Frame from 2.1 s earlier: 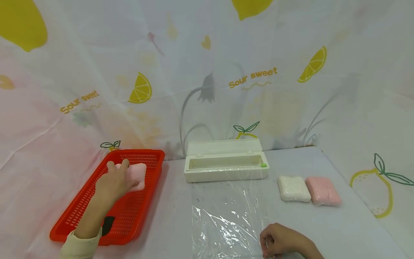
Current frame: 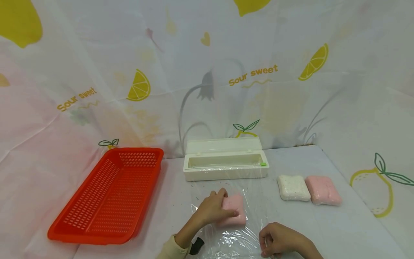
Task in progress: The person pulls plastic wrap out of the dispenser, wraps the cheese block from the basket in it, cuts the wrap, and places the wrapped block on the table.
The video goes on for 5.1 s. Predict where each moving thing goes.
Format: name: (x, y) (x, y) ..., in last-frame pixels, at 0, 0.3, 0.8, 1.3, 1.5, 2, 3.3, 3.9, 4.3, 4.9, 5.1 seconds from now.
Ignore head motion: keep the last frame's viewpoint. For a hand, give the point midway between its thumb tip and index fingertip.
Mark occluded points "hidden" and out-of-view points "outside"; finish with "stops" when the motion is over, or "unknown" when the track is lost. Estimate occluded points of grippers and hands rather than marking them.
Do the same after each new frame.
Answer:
pink cheese block: (231, 210) (230, 210) (229, 210) (229, 210) (229, 210) (229, 210) (229, 210) (229, 209) (228, 205) (228, 184) (228, 182)
clear plastic wrap sheet: (230, 220) (230, 221) (229, 222) (230, 222) (231, 221) (231, 211) (229, 204) (230, 204) (229, 202) (229, 185) (228, 183)
left hand: (229, 207) (228, 207) (207, 237) (200, 255) (198, 257) (194, 236) (199, 198) (213, 218) (216, 211) (215, 180) (214, 176)
right hand: (261, 255) (261, 255) (260, 255) (261, 255) (261, 255) (262, 238) (252, 199) (239, 215) (236, 210) (235, 179) (235, 175)

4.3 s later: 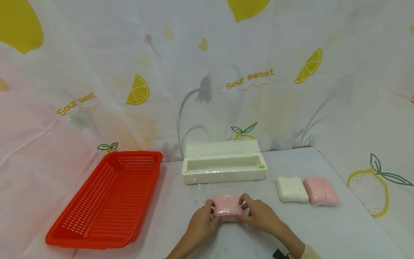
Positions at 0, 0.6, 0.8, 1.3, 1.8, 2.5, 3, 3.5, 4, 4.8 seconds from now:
pink cheese block: (227, 207) (227, 186) stops
clear plastic wrap sheet: (227, 203) (227, 186) (226, 184) stops
green slide cutter: (261, 166) (261, 166) (261, 166) (261, 166) (261, 166) hidden hidden (184, 172) stops
left hand: (215, 214) (213, 182) (212, 178) (214, 176) (237, 168) (260, 166) (251, 167) (182, 171) (185, 171) (199, 184)
right hand: (235, 212) (234, 181) (233, 177) (247, 170) (255, 166) (257, 167) (255, 167) (255, 167) (251, 170) (243, 178)

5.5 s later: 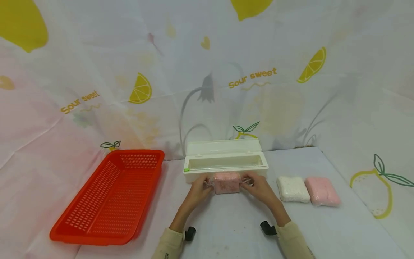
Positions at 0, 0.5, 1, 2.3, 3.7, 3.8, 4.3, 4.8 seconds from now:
pink cheese block: (227, 183) (228, 190) (227, 210) (228, 216) (229, 218) stops
clear plastic wrap sheet: (227, 183) (227, 191) (226, 211) (226, 216) (228, 213) (228, 212) (233, 221) (235, 223)
left hand: (208, 186) (209, 181) (217, 184) (224, 247) (236, 226) (238, 233) (221, 231) (229, 240)
right hand: (237, 182) (242, 191) (234, 225) (233, 241) (237, 210) (242, 204) (251, 199) (250, 203)

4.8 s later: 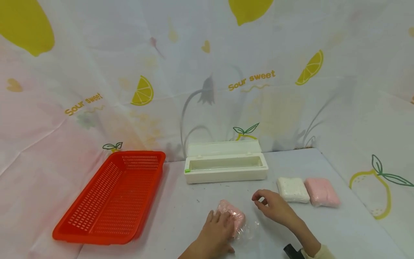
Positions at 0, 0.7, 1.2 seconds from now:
left hand: (230, 240) (221, 238) (219, 223)
right hand: (250, 203) (240, 239) (233, 226)

